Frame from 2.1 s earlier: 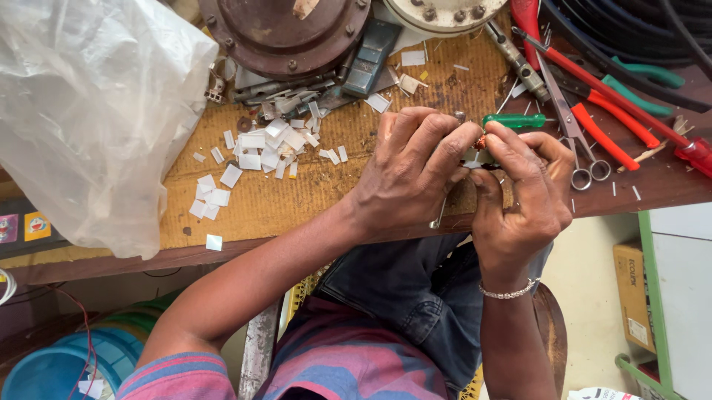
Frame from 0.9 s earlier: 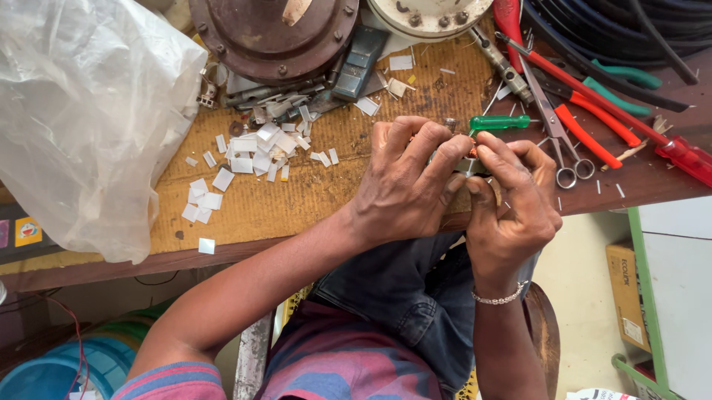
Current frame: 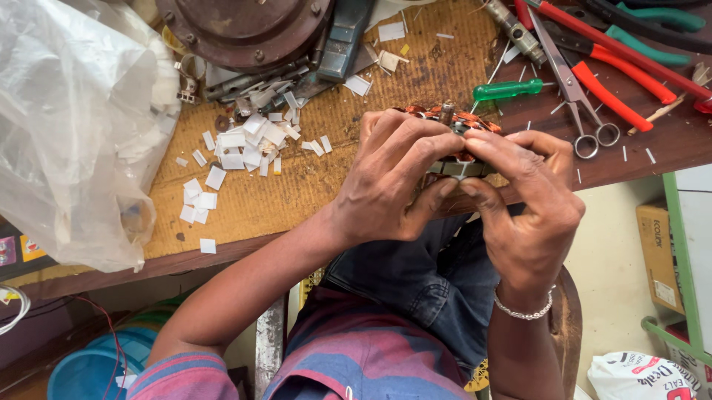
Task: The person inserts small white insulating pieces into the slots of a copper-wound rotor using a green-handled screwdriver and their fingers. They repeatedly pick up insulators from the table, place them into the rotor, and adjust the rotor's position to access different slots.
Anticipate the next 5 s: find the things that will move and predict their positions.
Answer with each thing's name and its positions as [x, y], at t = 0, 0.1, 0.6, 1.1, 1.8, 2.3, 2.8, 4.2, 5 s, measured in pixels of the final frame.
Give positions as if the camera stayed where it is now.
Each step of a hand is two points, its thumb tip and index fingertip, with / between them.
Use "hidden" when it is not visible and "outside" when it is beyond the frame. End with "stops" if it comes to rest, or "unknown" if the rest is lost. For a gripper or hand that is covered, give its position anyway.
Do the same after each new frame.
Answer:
copper-wound rotor with shaft: [447, 140] [447, 141] [443, 142] [442, 144] [439, 150] [446, 139] [452, 134] [414, 116] [440, 102]
left hand: [456, 184]/[457, 141] [454, 183]/[456, 139] [457, 183]/[449, 140] [460, 187]/[450, 145] [458, 190]/[450, 145] [450, 187]/[455, 139] [431, 183]/[455, 137] [336, 190]/[318, 140] [404, 171]/[408, 131]
right hand: [450, 178]/[477, 140] [448, 183]/[474, 142] [449, 178]/[473, 151] [455, 178]/[474, 157] [453, 179]/[474, 149] [457, 192]/[505, 142] [461, 168]/[491, 132] [392, 212]/[426, 174] [460, 205]/[507, 148]

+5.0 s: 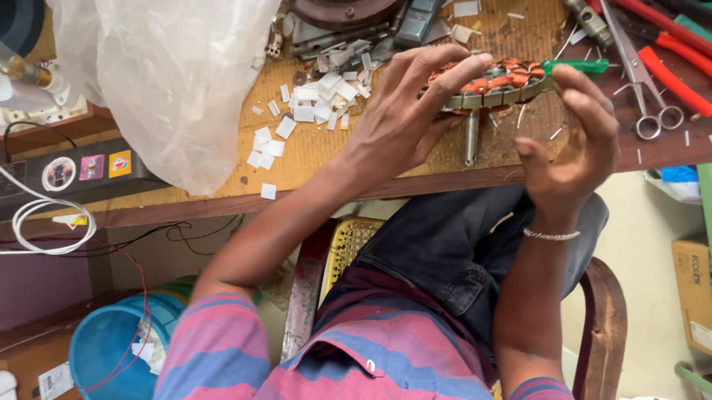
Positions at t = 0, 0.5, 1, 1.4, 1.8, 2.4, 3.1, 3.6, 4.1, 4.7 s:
copper-wound rotor with shaft: [484, 87] [470, 86] [475, 92] [484, 99] [490, 95] [485, 100] [502, 86] stops
steel scissors: [635, 69] [635, 69] [635, 69] [635, 69] [635, 69] [635, 69] [632, 60] hidden hidden [487, 227]
small white insulating piece: [268, 191] [268, 191] [268, 191] [268, 191] [268, 191] [268, 191] [268, 191] [268, 191] [349, 185] [484, 175]
left hand: [452, 121]/[467, 64] [447, 164]/[449, 115] [440, 136]/[479, 109] [476, 139]/[503, 111] [477, 111]/[520, 63] [461, 114]/[513, 69] [463, 105]/[475, 31] [293, 202]/[249, 166] [256, 206]/[249, 204] [474, 172]/[479, 168]
right hand: [506, 142]/[555, 90] [470, 139]/[502, 106] [508, 131]/[513, 110] [515, 125]/[531, 113] [514, 128]/[508, 109] [521, 130]/[501, 119] [678, 104]/[686, 89] unknown

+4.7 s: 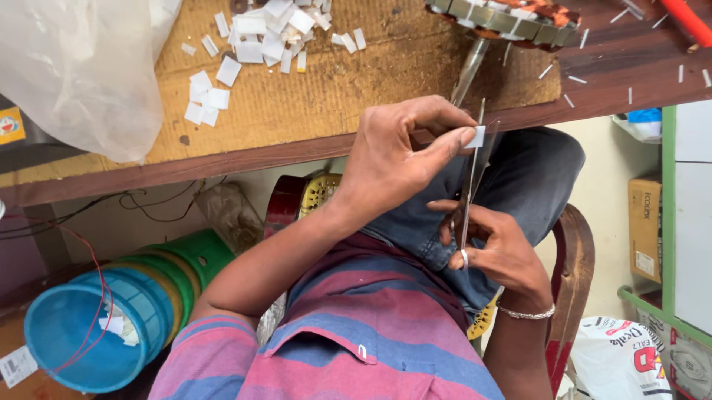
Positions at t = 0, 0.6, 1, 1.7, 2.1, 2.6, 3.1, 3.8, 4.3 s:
steel scissors: [468, 194] [463, 181] [499, 166] [458, 178] [459, 179] [457, 178] [707, 130] outside outside
small white insulating piece: [475, 137] [449, 133] [441, 116] [464, 134] [460, 136] [454, 138] [431, 124] hidden hidden
left hand: [464, 133]/[469, 128] [443, 123]/[447, 125] [440, 115]/[432, 107] [454, 128]/[454, 113] [451, 130]/[452, 122] [449, 122]/[448, 123] [418, 128]/[424, 119] [403, 147]/[405, 141] [389, 126]/[387, 130]
right hand: [444, 266]/[434, 209] [449, 251]/[440, 225] [443, 248]/[444, 199] [429, 264]/[418, 207] [431, 266]/[417, 209] [427, 255]/[424, 225] [681, 68]/[670, 50] [447, 161]/[453, 142] [455, 159]/[465, 141]

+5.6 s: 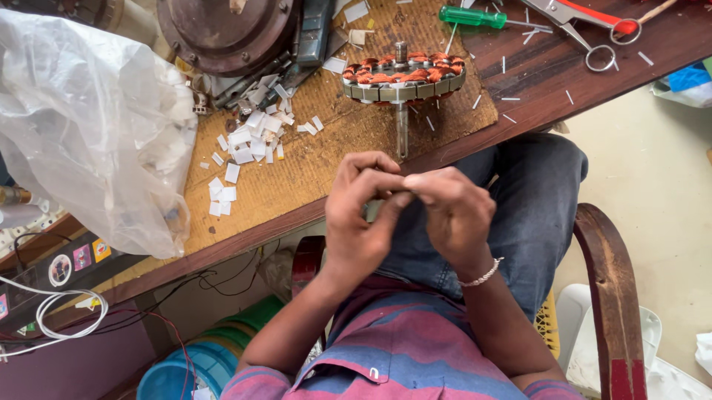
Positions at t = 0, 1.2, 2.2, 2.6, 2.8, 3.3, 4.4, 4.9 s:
copper-wound rotor with shaft: [403, 78] [403, 78] [403, 78] [403, 78] [403, 78] [367, 84] [371, 87] [372, 91]
small white insulating piece: hidden [367, 210] [399, 243] [445, 194] [491, 125] [417, 94] [414, 65] [408, 67]
left hand: [407, 195]/[405, 183] [363, 208]/[359, 205] [383, 265]/[380, 235] [410, 217]/[408, 178] [406, 123]/[446, 69] [389, 84]/outside [402, 90]/[394, 36] [408, 92]/[399, 43]
right hand: [410, 186]/[412, 174] [374, 211]/[376, 198] [408, 230]/[411, 224] [452, 188]/[452, 181] [497, 132]/[509, 126] [412, 92]/[435, 88] [414, 58]/[428, 57] [413, 61]/[423, 50]

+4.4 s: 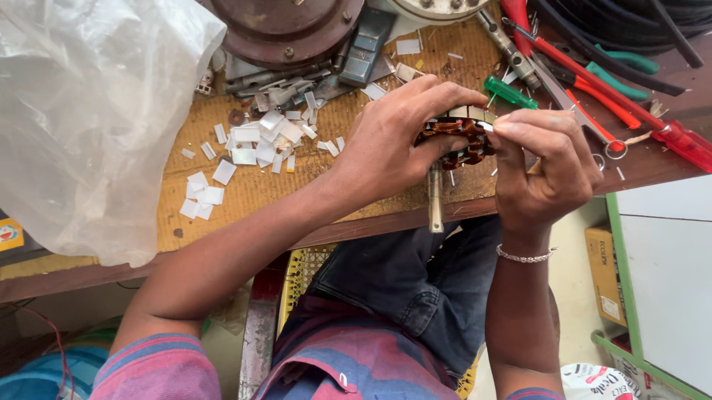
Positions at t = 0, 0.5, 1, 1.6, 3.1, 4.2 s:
copper-wound rotor with shaft: [456, 136] [451, 139] [433, 145] [436, 144] [422, 153] [439, 169]
small white insulating piece: [486, 127] [483, 127] [461, 148] [461, 154] hidden hidden
left hand: [461, 142]/[479, 96] [465, 146]/[478, 103] [446, 147]/[463, 107] [450, 162]/[451, 127] [424, 149]/[440, 121] [436, 198]/[423, 151]
right hand: [487, 120]/[504, 125] [489, 124]/[505, 119] [469, 147]/[485, 140] [467, 150]/[475, 150] [469, 136]/[468, 139] [439, 194]/[461, 150]

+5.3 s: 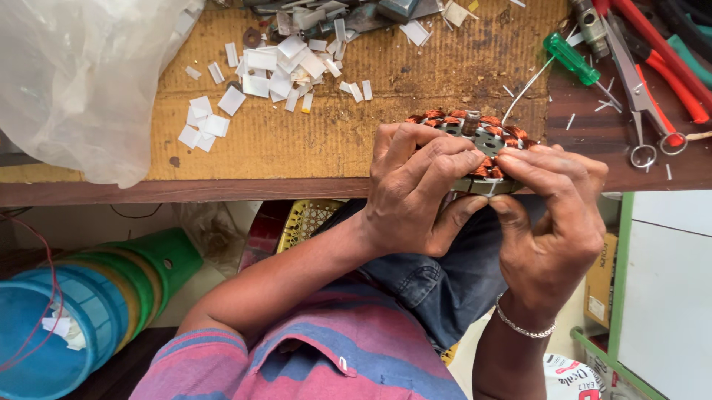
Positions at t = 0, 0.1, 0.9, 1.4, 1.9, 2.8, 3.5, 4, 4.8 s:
copper-wound rotor with shaft: [476, 150] [473, 149] [473, 160] [502, 96] [495, 82] [513, 94] [510, 107] [506, 89] [521, 85]
left hand: [486, 201]/[477, 156] [486, 198]/[475, 155] [465, 190]/[482, 134] [472, 106]/[520, 66] [455, 148]/[492, 114] [469, 136]/[532, 97] [485, 125]/[544, 107] [488, 138]/[553, 60] [508, 123]/[547, 65]
right hand: [477, 193]/[508, 156] [475, 191]/[505, 157] [466, 176]/[502, 146] [501, 105]/[529, 69] [500, 142]/[537, 122] [525, 145]/[529, 118] [524, 131]/[533, 139] [521, 125]/[536, 115] [558, 134]/[582, 77]

